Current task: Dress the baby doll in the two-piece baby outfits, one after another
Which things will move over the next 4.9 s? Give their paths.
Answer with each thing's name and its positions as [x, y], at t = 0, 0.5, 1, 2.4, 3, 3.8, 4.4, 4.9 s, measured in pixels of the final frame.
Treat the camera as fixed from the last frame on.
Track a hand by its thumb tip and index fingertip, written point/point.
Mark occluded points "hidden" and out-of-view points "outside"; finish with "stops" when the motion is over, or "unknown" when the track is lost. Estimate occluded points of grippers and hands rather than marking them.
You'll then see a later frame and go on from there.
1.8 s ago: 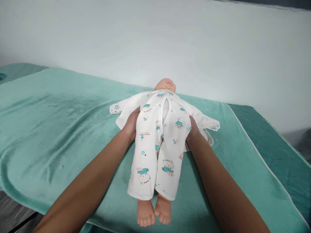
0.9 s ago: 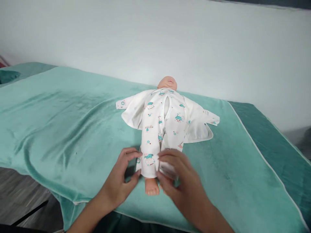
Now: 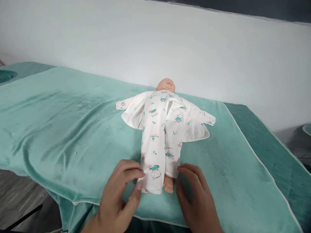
white printed baby pants: [160, 141] [164, 137] [164, 140] [162, 142] [163, 147] [164, 161] stops
left hand: [138, 182]/[147, 177] [170, 181]/[175, 178] [167, 185]/[176, 184] [157, 131]/[158, 126] [140, 134]/[141, 140] [128, 120]/[125, 123] [167, 126]/[170, 129] [165, 121]/[166, 127]
right hand: [179, 180]/[174, 172] [183, 180]/[180, 179] [187, 189]/[183, 187] [172, 140]/[168, 135] [181, 146]/[177, 148] [182, 120]/[186, 128] [159, 90]/[166, 91] [174, 89]/[171, 87]

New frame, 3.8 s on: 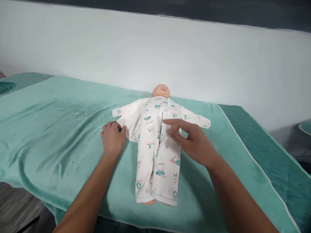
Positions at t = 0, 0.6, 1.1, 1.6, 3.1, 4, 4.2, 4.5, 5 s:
white printed baby shirt: [158, 113] [158, 115] [160, 117] [161, 124] stops
left hand: [124, 126]/[121, 129] [160, 131]/[163, 134] [158, 126]/[159, 132] [161, 96]/[160, 100] [164, 99]/[163, 96] [159, 100]/[163, 101] [161, 103]/[161, 106] [162, 104]/[160, 106] [164, 102]/[162, 104]
right hand: [173, 126]/[178, 133] [153, 96]/[159, 97] [168, 95]/[165, 93] [167, 102]/[171, 105] [164, 103]/[162, 99] [169, 110]/[170, 112] [167, 107]/[171, 111] [165, 105]/[169, 109] [166, 103]/[168, 107]

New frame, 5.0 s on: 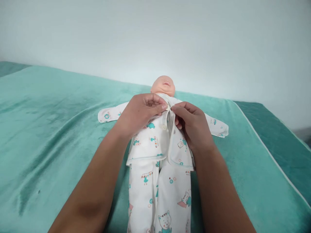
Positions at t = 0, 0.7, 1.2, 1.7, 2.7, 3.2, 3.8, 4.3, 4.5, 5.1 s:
left hand: [168, 105]/[165, 108] [171, 108]/[164, 110] [164, 109]/[165, 106] [161, 102]/[171, 96] [159, 102]/[168, 97] [157, 104]/[170, 102] [160, 109]/[167, 108] [164, 130]/[162, 131] [164, 128]/[161, 131] [165, 129]/[162, 129]
right hand: [172, 107]/[175, 113] [167, 111]/[168, 109] [170, 110]/[171, 108] [170, 106]/[166, 101] [169, 105]/[163, 100] [174, 106]/[165, 99] [167, 115]/[177, 126] [169, 132]/[180, 143] [171, 123]/[179, 137] [166, 122]/[170, 137]

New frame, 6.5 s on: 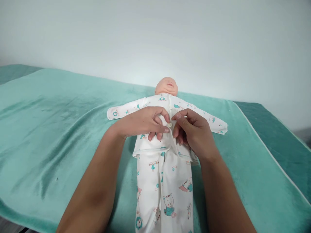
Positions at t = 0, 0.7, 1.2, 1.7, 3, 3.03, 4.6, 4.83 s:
white printed baby pants: [165, 188] [165, 188] [165, 188] [165, 188] [162, 179] [162, 179] [160, 188] [161, 185]
left hand: [169, 131]/[168, 126] [133, 117]/[140, 107] [110, 115]/[111, 108] [116, 125]/[120, 115] outside/[139, 224] outside/[140, 227] [142, 135]/[145, 135] [151, 126]/[154, 124]
right hand: [174, 112]/[176, 121] [189, 116]/[187, 108] [220, 127]/[221, 123] [212, 135]/[209, 129] outside outside [197, 137]/[193, 138] [187, 126]/[180, 127]

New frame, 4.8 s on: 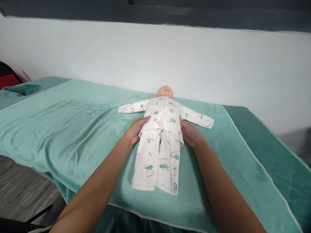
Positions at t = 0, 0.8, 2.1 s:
white printed baby pants: [158, 160] [163, 156] [162, 157]
left hand: [152, 117]/[154, 117] [153, 121]/[154, 119] [144, 133]/[146, 132]
right hand: [177, 117]/[173, 119] [182, 120]/[181, 114] [166, 128]/[161, 125]

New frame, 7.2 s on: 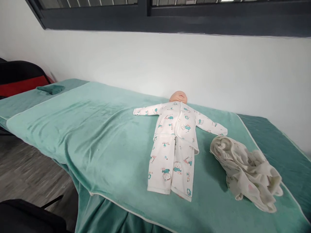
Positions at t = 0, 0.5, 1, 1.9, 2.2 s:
white printed baby shirt: [176, 122] [174, 123] [172, 131] [175, 134] [175, 133]

